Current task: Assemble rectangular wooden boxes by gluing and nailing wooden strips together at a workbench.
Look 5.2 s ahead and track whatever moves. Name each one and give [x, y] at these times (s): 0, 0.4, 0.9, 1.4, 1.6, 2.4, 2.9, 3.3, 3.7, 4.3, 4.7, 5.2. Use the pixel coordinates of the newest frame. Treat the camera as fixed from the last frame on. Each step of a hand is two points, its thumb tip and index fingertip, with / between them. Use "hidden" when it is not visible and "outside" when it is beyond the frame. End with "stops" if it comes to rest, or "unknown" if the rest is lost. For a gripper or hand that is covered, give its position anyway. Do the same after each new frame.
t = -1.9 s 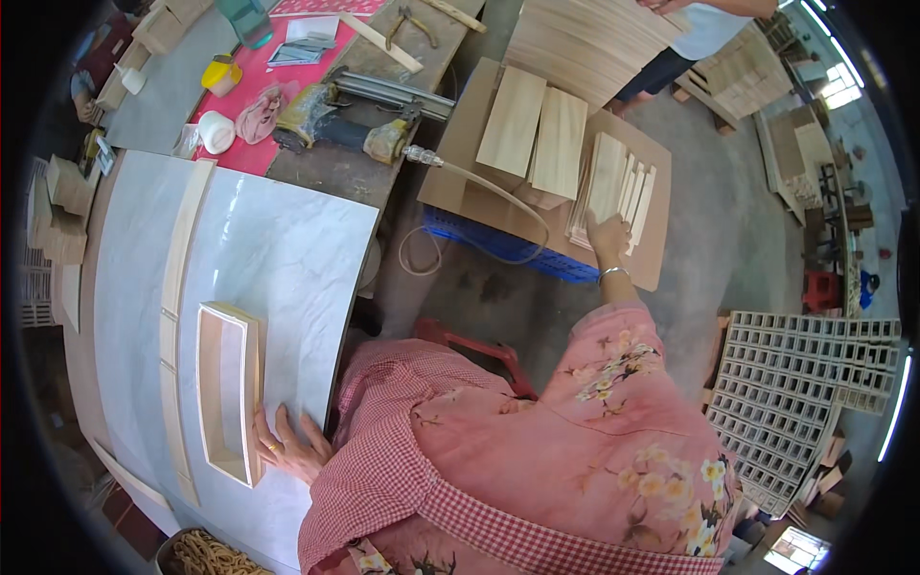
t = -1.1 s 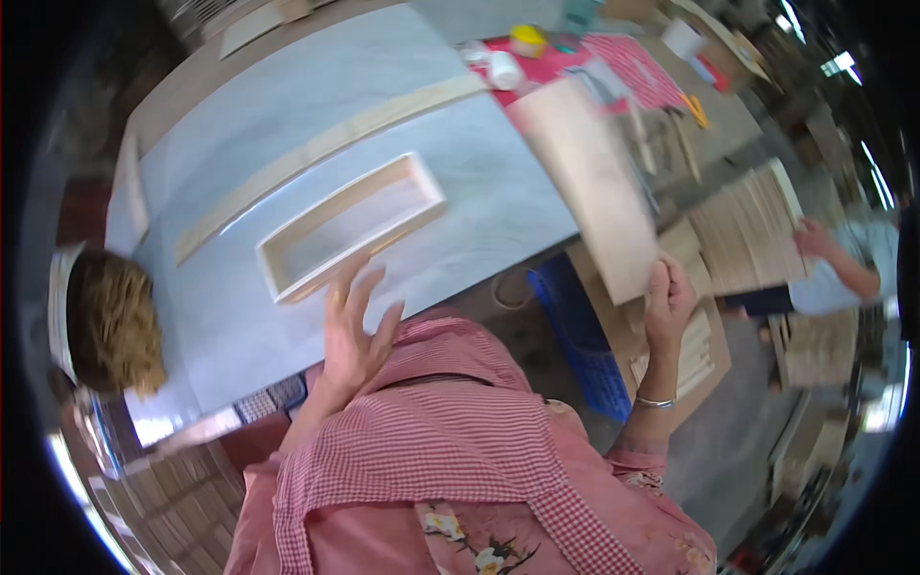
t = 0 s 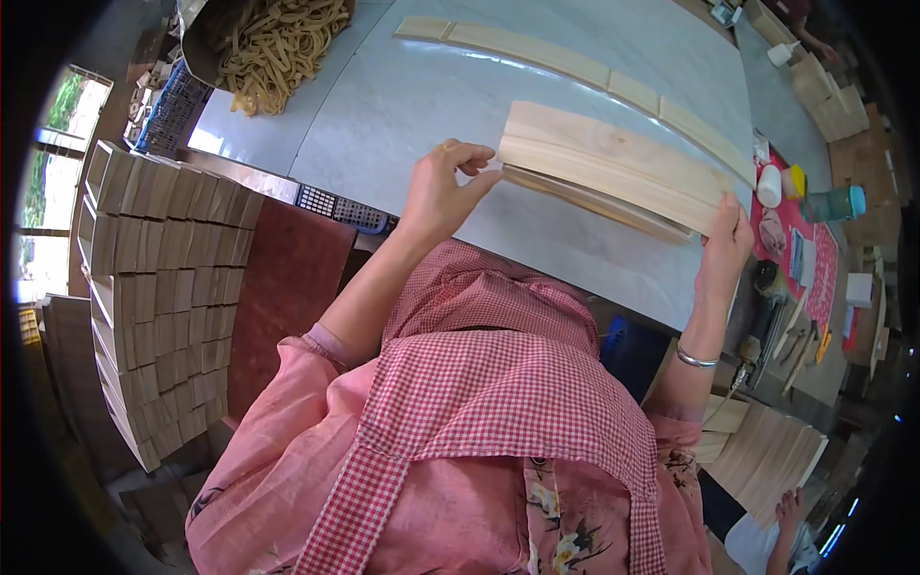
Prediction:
wide wooden panel: [615, 165] [603, 170] [600, 172] [604, 175] [595, 185] stops
thin wooden strip: [791, 323] [791, 323] [791, 323] [791, 323] [791, 323] [792, 319] [801, 331] [645, 141] [622, 128] [607, 139] stops
left hand: [491, 173]/[486, 154] [498, 172]/[493, 159] [496, 172]/[492, 160] [494, 173]/[488, 164] [491, 172]/[487, 166] [389, 166]/[391, 138] [374, 143]/[375, 116] [548, 113]/[571, 66] [504, 100]/[512, 93] [512, 106]/[513, 101] [510, 108]/[512, 105] [516, 98]/[516, 96]
right hand: [730, 197]/[709, 210] [704, 202]/[700, 230] [692, 207]/[693, 226] [685, 248]/[687, 251] [681, 249]/[684, 252] [773, 342]/[777, 349] [772, 352]/[767, 353] [718, 211]/[722, 193] [705, 188]/[709, 177] [689, 195]/[688, 188] [687, 196]/[686, 189] [693, 187]/[690, 183]

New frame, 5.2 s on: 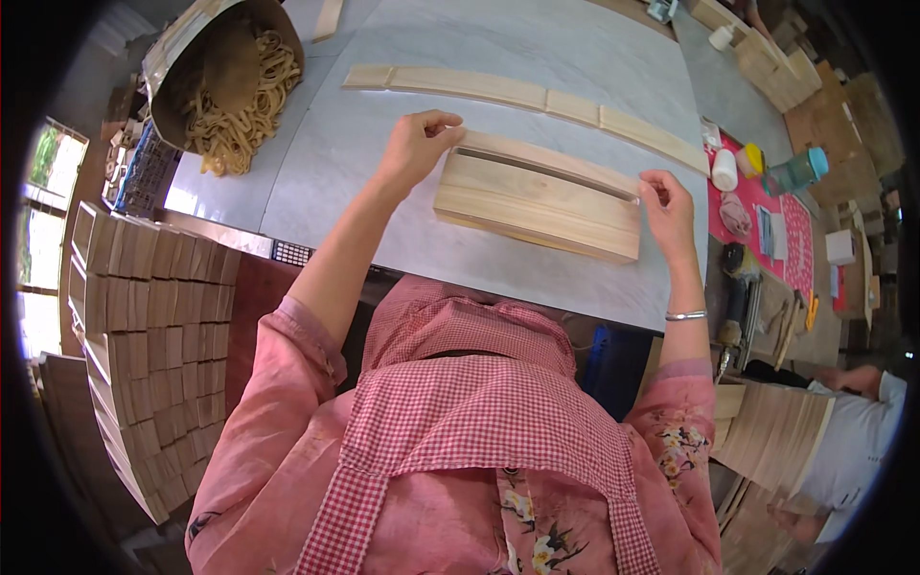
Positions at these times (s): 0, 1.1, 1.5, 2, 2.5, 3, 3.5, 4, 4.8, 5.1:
left hand: [457, 135]/[459, 132] [431, 134]/[422, 150] [426, 146]/[419, 152] [440, 150]/[436, 151] [439, 155]/[435, 151] [584, 247]/[593, 207] [584, 245]/[593, 211] [578, 248]/[590, 213] [585, 249]/[619, 199] [588, 250]/[620, 200]
right hand: [641, 189]/[638, 185] [622, 198]/[622, 207] [627, 213]/[624, 216] [633, 222]/[631, 215] [630, 221]/[631, 212] [629, 221]/[630, 216] [615, 255]/[611, 253] [631, 232]/[634, 223] [624, 220]/[631, 214] [625, 222]/[631, 214]

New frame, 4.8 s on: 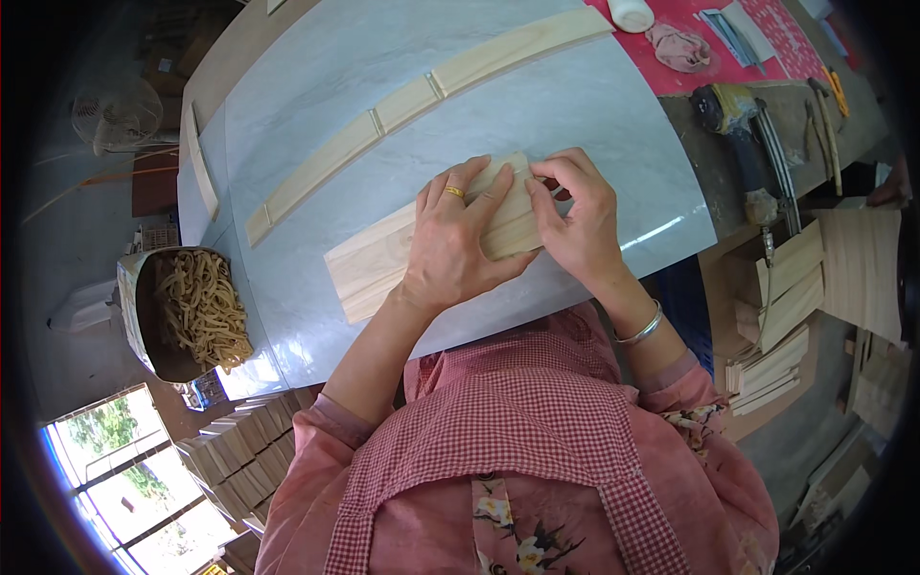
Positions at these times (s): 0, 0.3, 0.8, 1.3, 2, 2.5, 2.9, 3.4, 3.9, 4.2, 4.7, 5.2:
yellow pneumatic nail gun: [739, 139] [739, 139] [739, 139] [739, 139] [750, 124] [676, 265] [665, 252] [665, 253] [651, 203] [646, 199] [619, 145] [595, 129]
left hand: [518, 250]/[510, 172] [522, 249]/[511, 173] [529, 244]/[505, 178] [531, 239]/[501, 200] [542, 235]/[511, 185] [541, 224]/[509, 176] [540, 230]/[514, 177] [544, 220]/[519, 175] [543, 230]/[519, 179] stops
right hand: [536, 189]/[534, 180] [539, 189]/[536, 179] [573, 242]/[569, 233] [583, 233]/[581, 229] [747, 153]/[755, 142] [651, 292]/[670, 284] [636, 282]/[656, 275] [635, 281]/[653, 276] [619, 230]/[638, 221] [612, 227]/[632, 222] [594, 187]/[621, 187] [571, 167]/[601, 165]

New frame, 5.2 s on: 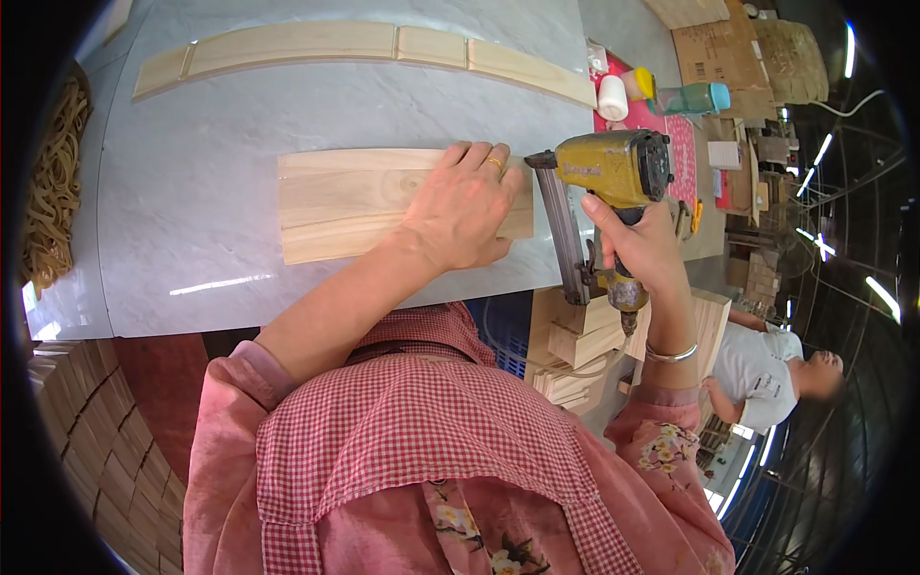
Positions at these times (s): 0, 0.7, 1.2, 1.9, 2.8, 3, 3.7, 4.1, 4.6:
rectangular wooden box frame: [404, 206] [404, 206] [424, 196] [419, 192] [472, 186] [470, 183] [468, 183] [463, 183] [457, 191]
wide wooden panel: [404, 208] [404, 208] [428, 194] [422, 186] [472, 189] [470, 185] [468, 187] [472, 185] [464, 190]
thin wooden strip: [402, 157] [402, 157] [426, 152] [415, 142] [468, 137] [466, 136] [466, 137] [474, 138] [467, 142]
yellow pneumatic nail gun: [607, 187] [657, 209] [644, 248] [627, 259] [599, 243] [598, 237] [596, 234] [530, 276] [510, 283]
left hand: [500, 228]/[502, 176] [504, 218]/[505, 161] [373, 241]/[377, 149] [330, 246]/[327, 162] [416, 217]/[412, 141] [418, 214]/[413, 146] [417, 217]/[413, 143] [409, 229]/[406, 147] [413, 227]/[407, 143]
right hand: [587, 203]/[592, 208] [638, 210]/[635, 225] [614, 246]/[614, 257] [596, 265]/[607, 264] [582, 252]/[587, 245] [583, 244]/[589, 239] [582, 248]/[590, 240] [529, 286]/[536, 258] [507, 294]/[514, 267]

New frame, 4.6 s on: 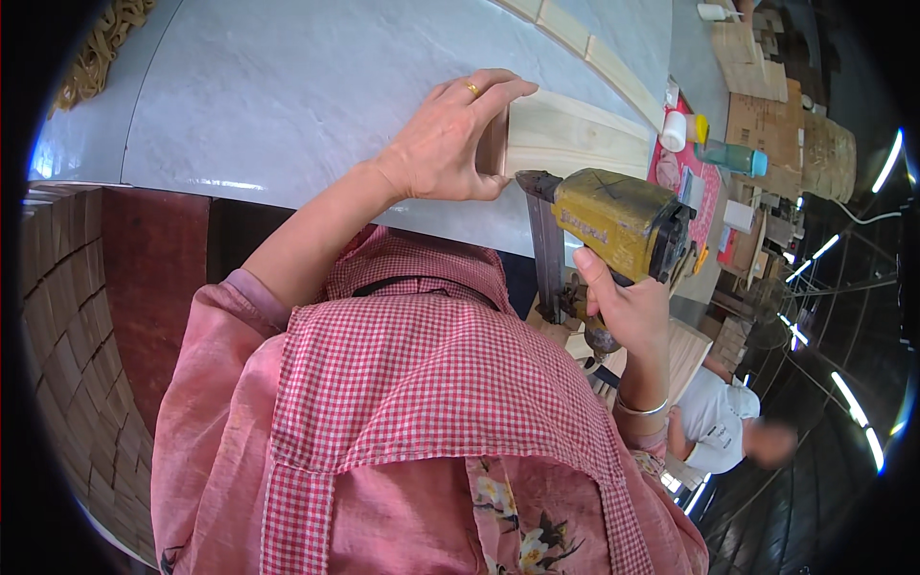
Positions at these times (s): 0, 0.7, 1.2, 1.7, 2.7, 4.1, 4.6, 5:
wide wooden panel: [578, 148] [580, 148] [579, 145] [579, 141] [559, 155] [571, 154] [570, 152] [560, 154]
thin wooden strip: [585, 111] [586, 110] [586, 109] [586, 108] [561, 106] [590, 118] [581, 115] [572, 115]
yellow pneumatic nail gun: [611, 237] [613, 228] [623, 223] [616, 189] [638, 143] [689, 169] [680, 148] [682, 138]
right hand: [581, 253]/[590, 233] [586, 249]/[595, 230] [599, 248]/[608, 235] [591, 206]/[590, 235] [613, 170]/[622, 169] [663, 182]/[667, 188] [654, 163]/[656, 167] [655, 159]/[660, 164]

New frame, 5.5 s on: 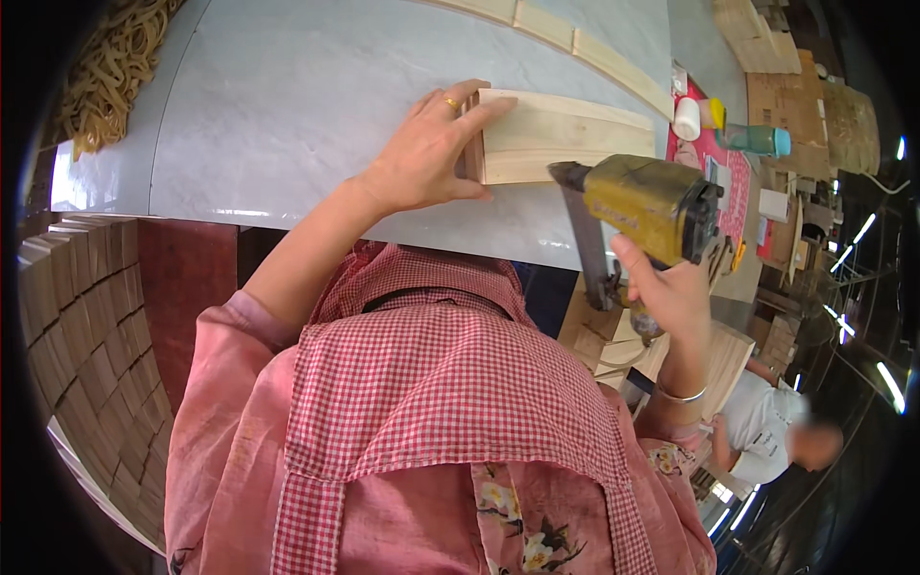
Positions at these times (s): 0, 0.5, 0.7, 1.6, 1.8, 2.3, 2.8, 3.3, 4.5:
rectangular wooden box frame: [555, 142] [562, 136] [561, 137] [568, 132] [565, 122] [559, 120] [565, 13] outside outside
wide wooden panel: [566, 145] [572, 138] [571, 138] [567, 130] [566, 122] [560, 113] outside outside outside
thin wooden strip: [566, 103] [568, 95] [566, 95] [568, 95] [572, 89] [571, 79] hidden hidden hidden
yellow pneumatic nail gun: [643, 220] [600, 235] [597, 231] [682, 235] [671, 239] stops
pliers with yellowish handles: hidden hidden hidden [710, 264] [710, 264] [698, 264] [705, 238] [651, 216] [604, 201]
left hand: [475, 187]/[509, 103] [490, 182]/[512, 106] [491, 182]/[511, 107] [483, 191]/[497, 92] [505, 170]/[534, 78] [533, 159]/[550, 80] outside outside [301, 13]/outside
right hand: [615, 243]/[625, 227] [577, 259]/[587, 233] [576, 256]/[587, 231] [664, 237]/[671, 241] [686, 230]/[687, 238] [690, 267]/[689, 273] [705, 257]/[718, 245] [628, 242]/[646, 195] [541, 214]/[552, 193]

